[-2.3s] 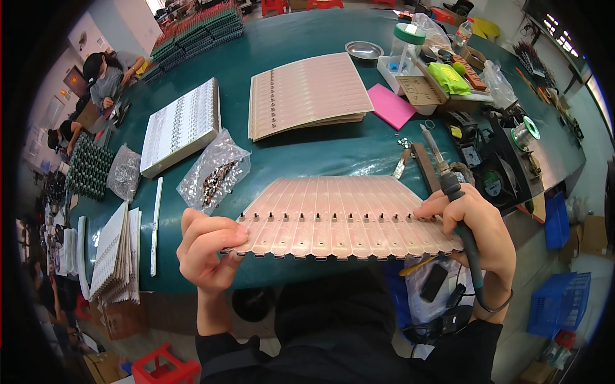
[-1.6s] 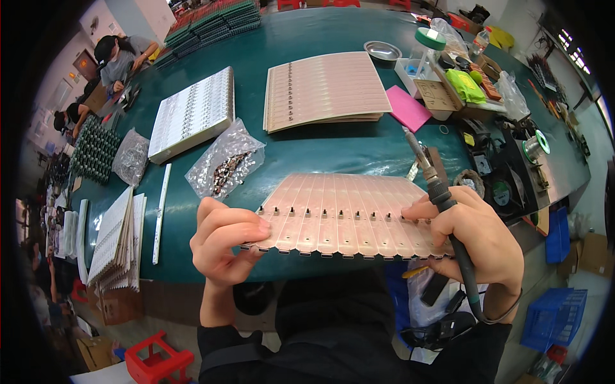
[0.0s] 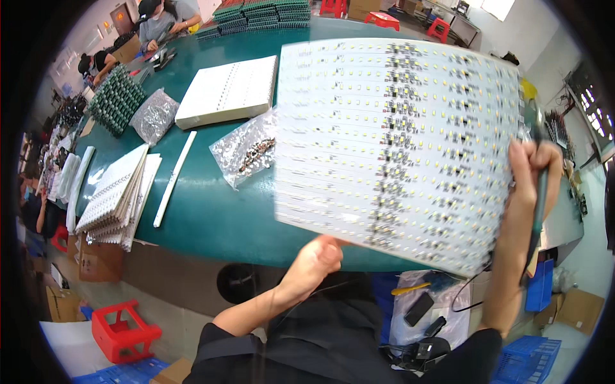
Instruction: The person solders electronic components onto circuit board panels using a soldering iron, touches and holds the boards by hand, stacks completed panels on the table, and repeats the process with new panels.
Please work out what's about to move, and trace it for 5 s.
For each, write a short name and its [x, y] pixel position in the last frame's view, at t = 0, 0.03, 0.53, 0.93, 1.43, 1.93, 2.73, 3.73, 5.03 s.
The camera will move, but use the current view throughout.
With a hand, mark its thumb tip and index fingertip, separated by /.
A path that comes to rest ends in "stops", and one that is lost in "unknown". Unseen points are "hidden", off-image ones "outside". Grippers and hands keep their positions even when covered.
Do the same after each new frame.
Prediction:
soldering iron: [541, 182] [536, 185] [454, 234] [438, 235] [425, 224] [431, 214] [334, 262] [331, 262] [345, 262]
LED circuit board panel: [396, 149] [395, 151] [349, 204] [357, 210] [351, 206] stops
thin solder wire: [327, 286] [318, 293] [299, 247] [289, 221] [278, 234] [276, 231] hidden hidden hidden
left hand: [337, 253]/[349, 240] [323, 247]/[340, 233] [299, 173]/[305, 173] [316, 174]/[317, 179] [305, 183]/[302, 164] [295, 179]/[294, 172] [292, 233]/[295, 227] [297, 241]/[301, 231] [301, 238]/[307, 228]
right hand: [512, 139]/[533, 152] [509, 153]/[529, 168] [437, 230]/[448, 234] [421, 226]/[430, 228] [410, 216]/[418, 216] [419, 219]/[419, 216] [330, 271]/[329, 253] [326, 271]/[325, 253] [341, 270]/[340, 254]

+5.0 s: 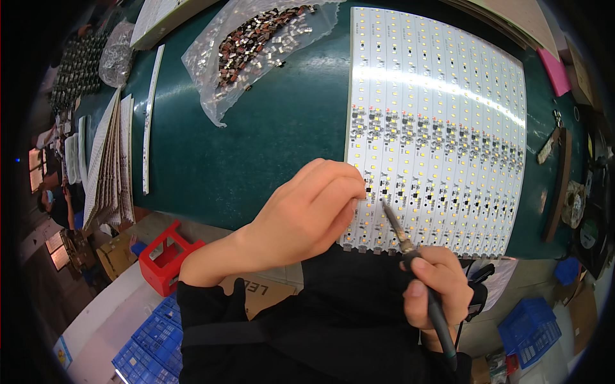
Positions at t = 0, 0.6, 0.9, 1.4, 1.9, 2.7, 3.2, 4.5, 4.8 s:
soldering iron: [419, 272] [416, 269] [429, 271] [424, 267] [444, 269] [452, 269] [453, 269] [463, 271] [484, 273]
left hand: [350, 200]/[362, 191] [355, 198]/[366, 190] [361, 203]/[371, 192] [372, 202]/[384, 194] [378, 205]/[389, 196] [382, 209]/[395, 198] [395, 206]/[410, 196] [407, 211]/[425, 204] [413, 211]/[430, 204]
right hand: [410, 277]/[415, 260] [409, 271]/[410, 254] [421, 277]/[426, 262] [418, 273]/[421, 257] [438, 276]/[443, 259] [445, 277]/[452, 259] [446, 272]/[451, 256] [458, 275]/[464, 258] [476, 279]/[485, 260]

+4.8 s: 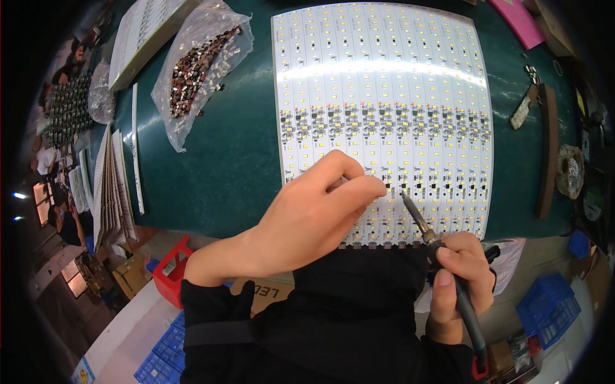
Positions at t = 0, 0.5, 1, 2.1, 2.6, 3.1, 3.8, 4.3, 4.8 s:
soldering iron: [444, 262] [432, 261] [453, 261] [461, 256] [461, 259] [475, 258] [485, 260] [484, 256] [499, 259]
thin solder wire: hidden hidden [400, 198] [417, 191] [424, 194] [431, 197] hidden hidden hidden
left hand: [357, 201]/[369, 193] [371, 198]/[383, 189] [373, 202]/[387, 192] [396, 196]/[411, 187] [397, 198]/[412, 191] [412, 197]/[425, 189] [409, 201]/[419, 193] [423, 198]/[438, 192] [423, 203]/[439, 195]
right hand: [437, 269]/[442, 248] [429, 265]/[429, 246] [447, 268]/[452, 247] [457, 263]/[462, 242] [456, 264]/[461, 245] [469, 263]/[474, 242] [476, 268]/[485, 246] [477, 262]/[483, 243] [489, 269]/[501, 247]

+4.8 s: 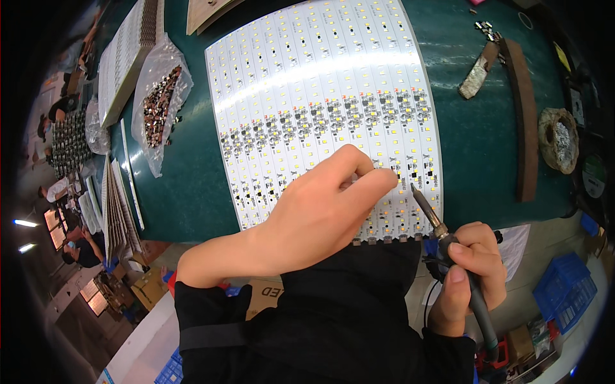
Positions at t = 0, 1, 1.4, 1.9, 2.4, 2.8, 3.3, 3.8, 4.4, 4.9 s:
soldering iron: [456, 256] [468, 253] [464, 250] [477, 250] [480, 250] [551, 223] [505, 229] [543, 218] [466, 238] hidden
LED circuit board panel: [322, 116] [322, 116] [322, 116] [322, 116] [322, 116] [322, 116] [322, 116] [322, 116] [317, 118] [261, 114]
thin solder wire: hidden [411, 185] [418, 183] [425, 181] [427, 179] [428, 178] [430, 176] [417, 173] hidden hidden
left hand: [364, 198]/[376, 188] [390, 187]/[402, 178] [396, 190]/[406, 181] [409, 182]/[415, 177] [410, 189]/[420, 183] [392, 202]/[417, 189] [416, 179]/[419, 171] [411, 181]/[412, 175] [242, 200]/[233, 185] [156, 185]/[141, 152]
right hand: [446, 268]/[455, 243] [461, 263]/[470, 238] [456, 260]/[461, 235] [471, 259]/[476, 236] [477, 258]/[483, 234] [548, 204]/[558, 190] [504, 232]/[500, 207] [544, 221]/[546, 194] [420, 225]/[451, 218] unknown

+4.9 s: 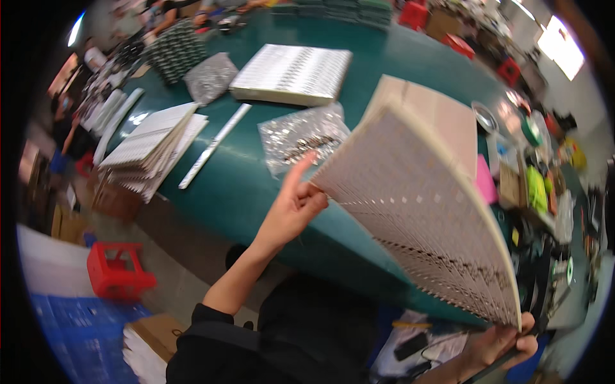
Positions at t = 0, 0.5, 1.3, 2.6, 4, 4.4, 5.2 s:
soldering iron: [527, 341] [509, 226] hidden [486, 176] [527, 231] [520, 253] [499, 299]
LED circuit board panel: [428, 216] [389, 160] [150, 124] [155, 128] stops
LED circuit board panel: [432, 115] [432, 115] [432, 115] [433, 121] [416, 237] [377, 285] [385, 267]
left hand: [322, 189]/[312, 159] [283, 280]/[290, 259] [100, 153]/[110, 149] unknown
right hand: [514, 329]/[521, 337] [488, 212]/[492, 198] [466, 231]/[475, 237] [480, 161]/[490, 164] [513, 207]/[515, 209] [499, 301]/[499, 278] [474, 316]/[489, 291]

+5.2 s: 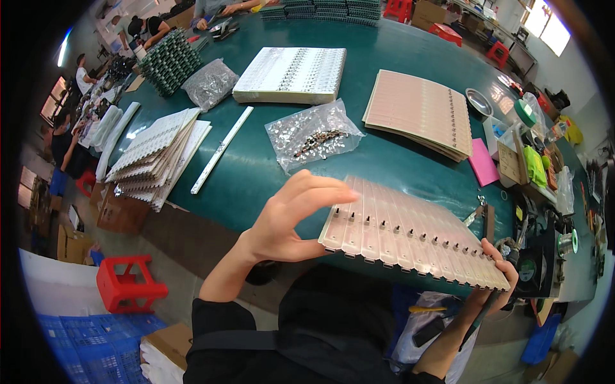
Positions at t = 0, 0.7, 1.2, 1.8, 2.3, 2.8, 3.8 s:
soldering iron: [509, 266] [503, 278] [505, 276] [522, 262] [505, 240] [517, 244] [523, 250]
LED circuit board panel: [408, 233] [422, 231] [418, 230] [422, 229] [416, 228] stops
left hand: [339, 235]/[351, 189] [357, 237]/[364, 213] [355, 236]/[357, 211] [354, 229]/[354, 204] [351, 225]/[351, 199] [347, 222]/[345, 195] [344, 218]/[341, 194]
right hand: [489, 283]/[499, 260] [493, 281]/[499, 258] [493, 276]/[497, 257] [490, 287]/[510, 271] [489, 294]/[498, 260] [485, 286]/[509, 261] [483, 271]/[512, 261]

